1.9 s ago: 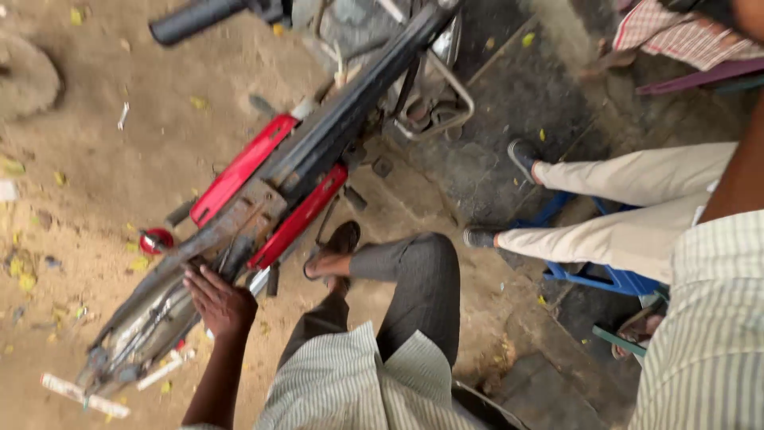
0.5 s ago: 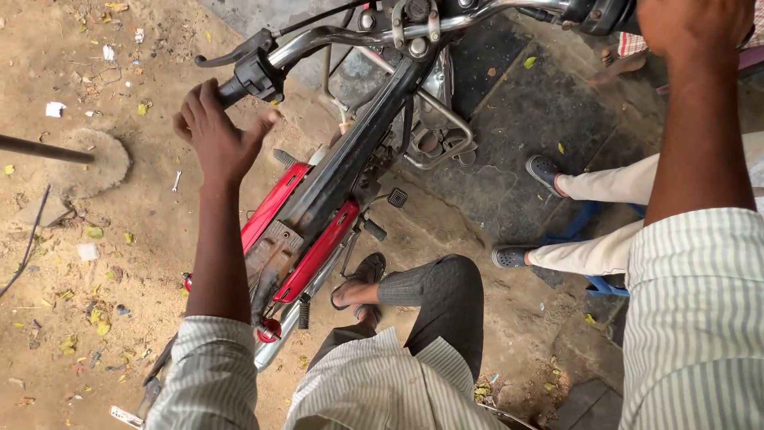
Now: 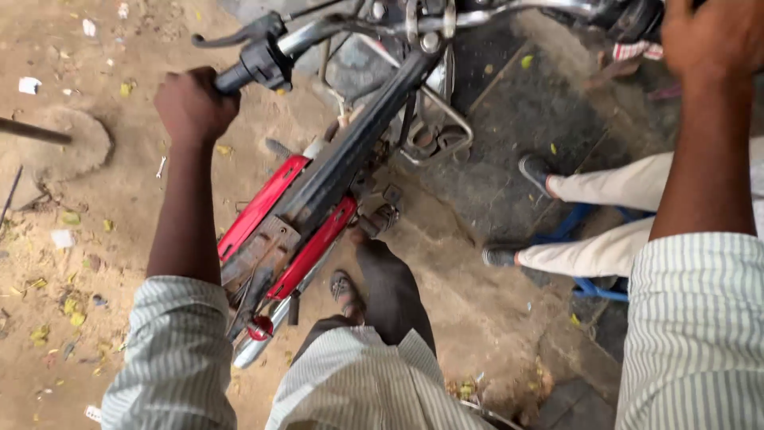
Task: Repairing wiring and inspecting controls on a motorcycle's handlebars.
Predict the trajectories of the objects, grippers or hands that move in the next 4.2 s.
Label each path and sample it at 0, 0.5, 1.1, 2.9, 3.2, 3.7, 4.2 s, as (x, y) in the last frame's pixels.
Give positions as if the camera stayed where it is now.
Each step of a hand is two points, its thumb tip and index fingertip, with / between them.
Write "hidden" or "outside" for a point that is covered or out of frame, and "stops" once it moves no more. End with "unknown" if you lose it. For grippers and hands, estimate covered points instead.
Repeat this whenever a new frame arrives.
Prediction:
red and black motorcycle: (340, 155) (352, 134) (347, 142) (368, 142) (419, 119) (451, 89) (372, 123)
left hand: (233, 63)/(219, 59) (236, 51)/(225, 47) (335, 90)/(313, 67) outside (542, 169)/(529, 159) (332, 72)/(241, 12) (263, 51)/(255, 45)
right hand: outside outside (709, 30)/outside (714, 25)/outside (726, 32)/outside (708, 16)/outside outside

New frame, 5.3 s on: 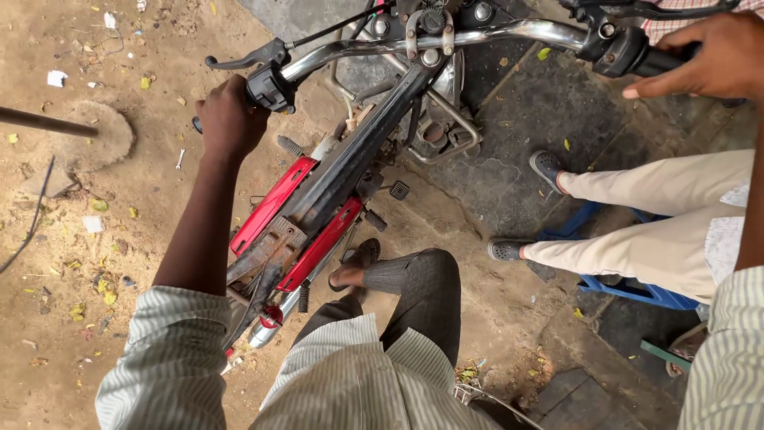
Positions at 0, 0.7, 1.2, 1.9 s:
left hand: (262, 107)/(247, 97) (258, 98)/(250, 95) (243, 82)/(236, 80) (248, 75)/(239, 74)
right hand: (637, 100)/(666, 62) (632, 95)/(675, 81) (657, 70)/(696, 54) (708, 29)/(712, 33)

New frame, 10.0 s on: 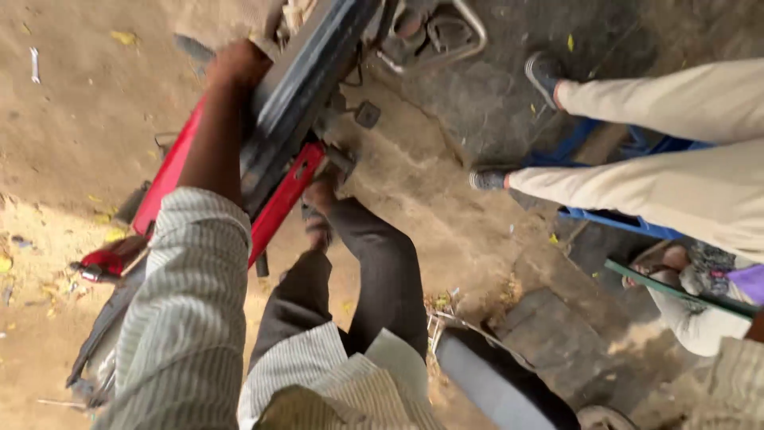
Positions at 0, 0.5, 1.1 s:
red and black motorcycle: (298, 90) (312, 31) (498, 74)
left hand: (265, 42)/(250, 35) (229, 60)/(229, 50) outside

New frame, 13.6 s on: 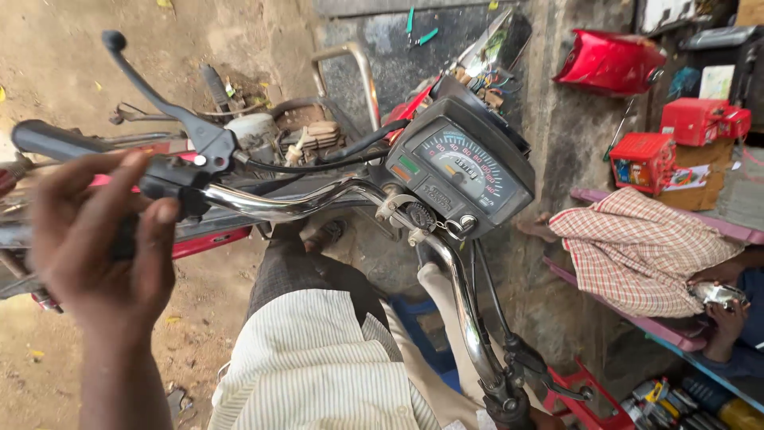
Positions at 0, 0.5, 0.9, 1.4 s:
red and black motorcycle: (298, 203) (245, 242) (252, 262) (257, 260)
left hand: (166, 204)/(142, 172) (164, 255)/(124, 223) (185, 249)/(153, 232) (185, 230)/(168, 247)

